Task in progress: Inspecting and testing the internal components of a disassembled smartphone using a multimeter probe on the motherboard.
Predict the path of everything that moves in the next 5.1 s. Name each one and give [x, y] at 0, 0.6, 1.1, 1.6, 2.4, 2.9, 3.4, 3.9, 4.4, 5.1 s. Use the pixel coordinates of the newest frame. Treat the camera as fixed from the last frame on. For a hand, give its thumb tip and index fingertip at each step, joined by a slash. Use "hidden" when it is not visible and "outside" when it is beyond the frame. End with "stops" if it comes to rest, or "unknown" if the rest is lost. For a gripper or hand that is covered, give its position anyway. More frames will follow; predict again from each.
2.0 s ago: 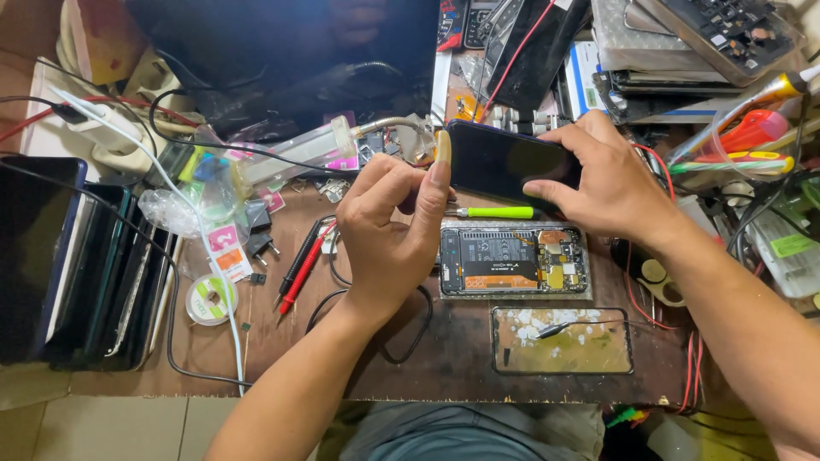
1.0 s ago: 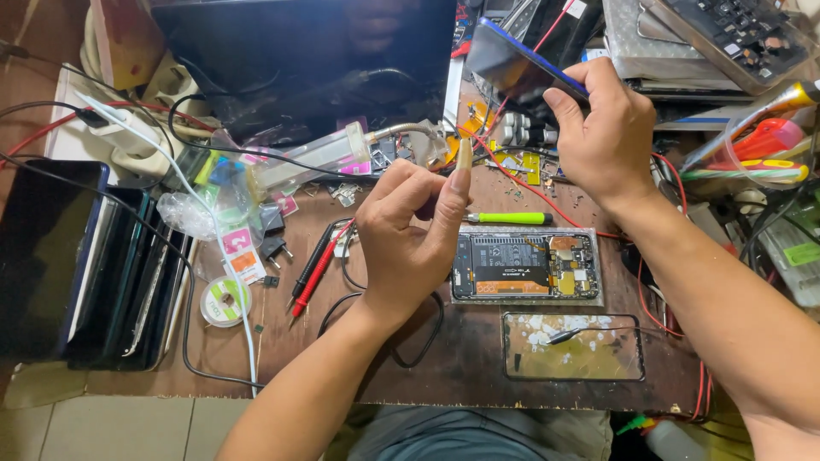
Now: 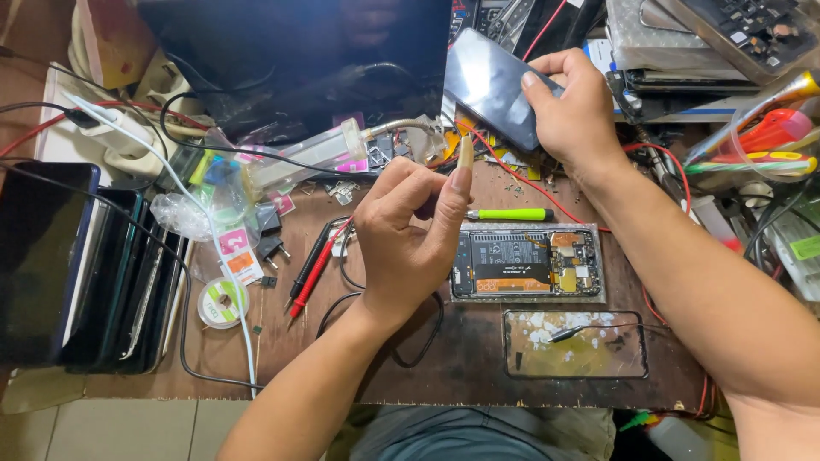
red multimeter probe: hidden hidden hidden [601, 157] [587, 159] [603, 154] [619, 149] [693, 143] [655, 160] [612, 173]
black multimeter probe: [420, 207] [422, 207] [422, 204] [422, 201] [423, 191] [425, 195] [427, 194] [428, 189] [428, 192] [419, 192]
left hand: [463, 174]/[465, 203] [466, 175]/[467, 205] [467, 174]/[468, 204] [471, 175]/[471, 205] [440, 155]/[450, 190] [453, 161]/[463, 194] [461, 162]/[465, 194] stops
right hand: [530, 78]/[533, 72] [509, 98]/[520, 79] [510, 146]/[537, 76] [642, 167]/[637, 141] [623, 161]/[611, 153] [629, 152]/[626, 147] [634, 163]/[623, 137] [670, 158]/[683, 154] [649, 168]/[652, 156] [565, 178]/[581, 130]

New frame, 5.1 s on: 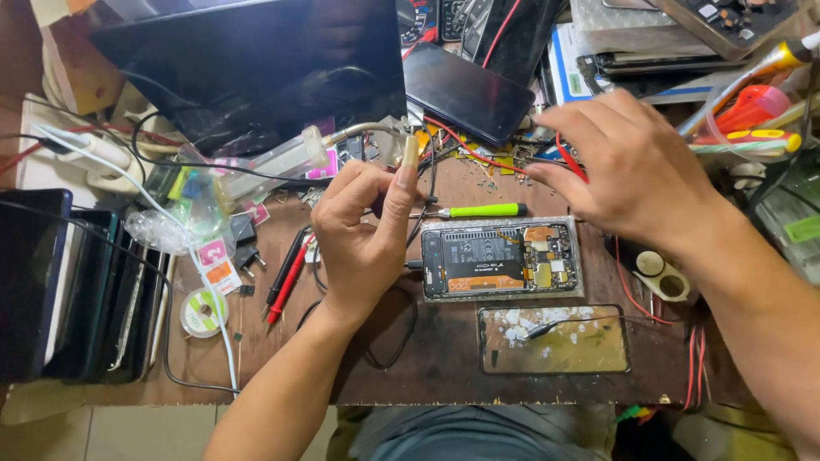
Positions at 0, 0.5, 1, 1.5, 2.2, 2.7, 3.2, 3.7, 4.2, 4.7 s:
blue POCO smartphone: [466, 93] [459, 80] [666, 116] [622, 241] [628, 239] [616, 242] [651, 234] [647, 229] [608, 222] [609, 224]
left hand: [408, 172]/[416, 200] [395, 168]/[410, 199] [497, 260]/[488, 186] [519, 367]/[528, 292] [523, 351]/[554, 262] [516, 358]/[553, 260] [522, 360]/[552, 297] [525, 364]/[537, 292] [530, 370]/[561, 257] [530, 371]/[562, 259]
right hand: [532, 173]/[544, 123] [461, 124]/[477, 59] [713, 189]/[580, 141] [564, 337]/[555, 330] [550, 332]/[538, 243] [550, 338]/[536, 285] [563, 335]/[551, 293] [579, 327]/[555, 283] [555, 314]/[559, 231] [556, 318]/[561, 229]

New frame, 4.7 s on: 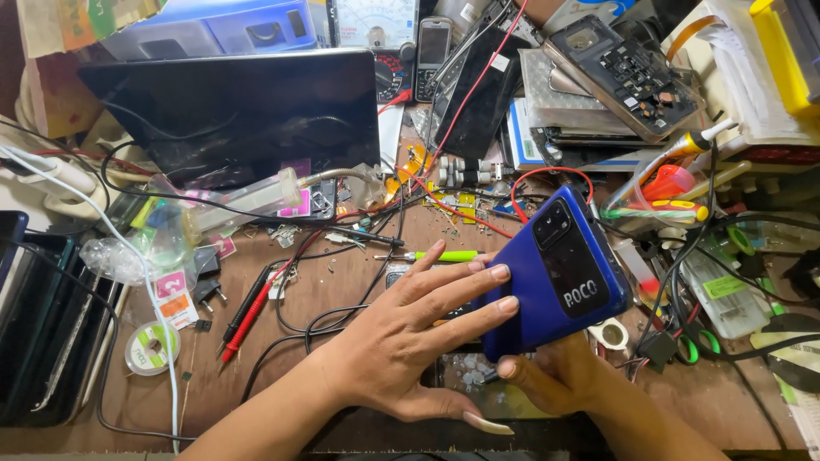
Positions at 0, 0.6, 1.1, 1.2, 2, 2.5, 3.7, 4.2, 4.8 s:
blue POCO smartphone: [553, 278] [556, 276] [556, 272] [556, 274] [563, 275] [546, 184] [427, 142] [437, 153] [437, 153]
red multimeter probe: [521, 213] [521, 213] [521, 213] [521, 213] [521, 213] [521, 213] hidden [530, 238] [523, 228]
left hand: [480, 417]/[510, 309] [476, 433]/[515, 326] [474, 444]/[517, 333] [475, 451]/[511, 345] [482, 443]/[522, 339] [480, 387]/[433, 360] [480, 371]/[447, 341] [478, 365]/[436, 344] [462, 342]/[430, 330]
right hand: [507, 364]/[512, 280] [515, 359]/[514, 295] [512, 359]/[513, 296] [512, 358]/[513, 296] [513, 359]/[512, 353] [633, 230]/[531, 195] [417, 188]/[430, 131] [549, 188]/[540, 173] [522, 243]/[543, 244]

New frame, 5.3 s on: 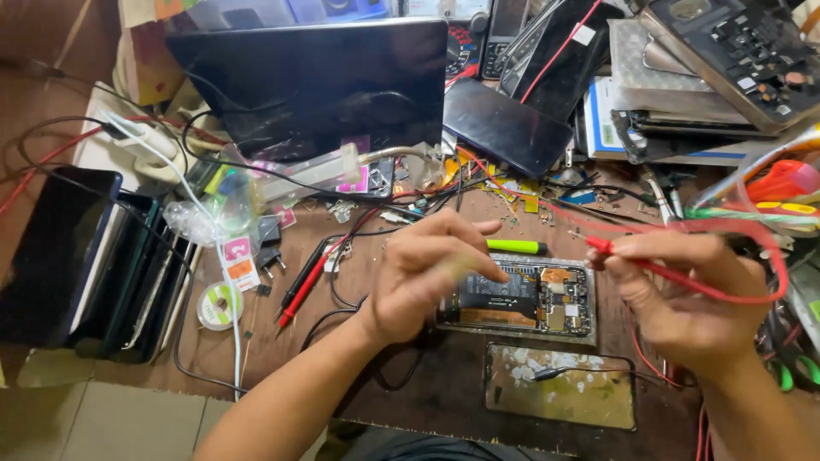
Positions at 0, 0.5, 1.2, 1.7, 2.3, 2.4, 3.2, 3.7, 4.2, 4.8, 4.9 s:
red multimeter probe: [634, 260] [575, 294] [581, 301] [576, 290] [584, 281] [584, 279] [688, 230] [651, 232] [641, 242] [707, 216] [691, 217]
black multimeter probe: [420, 216] [420, 216] [420, 216] [420, 216] [420, 216] [420, 216] [420, 216] [420, 216] [427, 218] [435, 184] [448, 199]
left hand: [463, 267]/[500, 275] [370, 202]/[470, 286] [376, 214]/[486, 303] [374, 214]/[488, 302] [410, 243]/[523, 320] [414, 245]/[525, 323] [367, 207]/[458, 217] [462, 218]/[458, 201] [443, 216]/[424, 223] [459, 216]/[453, 202] [469, 236]/[434, 208]
right hand: [614, 258]/[629, 247] [578, 313]/[549, 295] [594, 321]/[558, 300] [593, 312]/[554, 290] [593, 302]/[565, 280] [589, 301]/[564, 279] [678, 230]/[644, 247] [640, 238]/[634, 272] [628, 235]/[619, 263] [704, 205]/[665, 219] [669, 205]/[653, 215]

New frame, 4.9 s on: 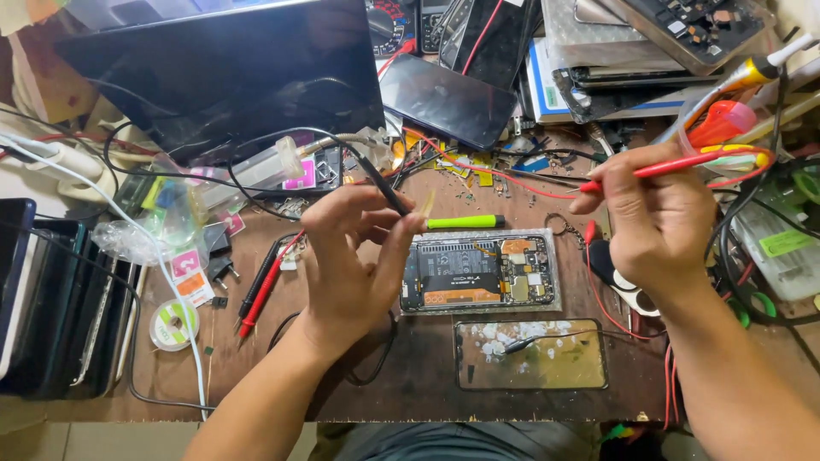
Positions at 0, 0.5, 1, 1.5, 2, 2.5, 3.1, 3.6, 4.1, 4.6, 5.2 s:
red multimeter probe: [637, 175] [562, 234] [558, 234] [545, 238] [540, 241] [572, 221] [599, 238] [578, 254] [582, 247] [592, 239] [595, 232]
black multimeter probe: [384, 188] [413, 262] [408, 242] [428, 255] [444, 270] [461, 271] [462, 280] [471, 283] stops
left hand: [416, 223]/[369, 200] [427, 238]/[451, 247] [429, 220]/[444, 211] [446, 237]/[468, 219] [467, 262]/[484, 239] [472, 269]/[494, 248] [489, 285]/[492, 276] [494, 284]/[494, 283] [492, 288]/[487, 287] stops
right hand: [615, 166]/[602, 178] [532, 230]/[511, 212] [516, 255]/[510, 231] [527, 327]/[512, 239] [517, 314]/[507, 240] [549, 227]/[518, 193] [561, 238]/[544, 226] [540, 258]/[529, 248] [547, 246]/[538, 240] [556, 235]/[548, 236] [559, 229]/[549, 228]

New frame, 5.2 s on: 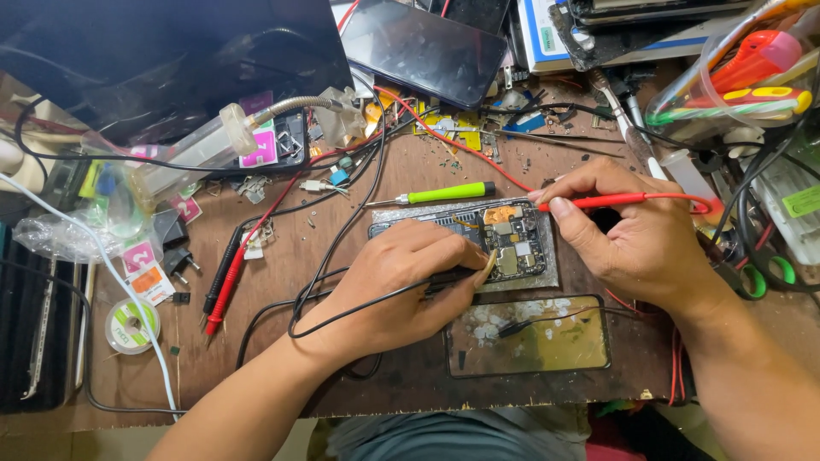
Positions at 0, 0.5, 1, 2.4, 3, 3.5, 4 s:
red multimeter probe: [598, 201] [595, 207] [578, 236] [585, 228] stops
right hand: [557, 200]/[546, 198] [553, 206]/[544, 204] [539, 237]/[525, 237] [544, 235]/[534, 230] [544, 234]/[535, 231] [544, 235]/[534, 233] [545, 231]/[534, 224]

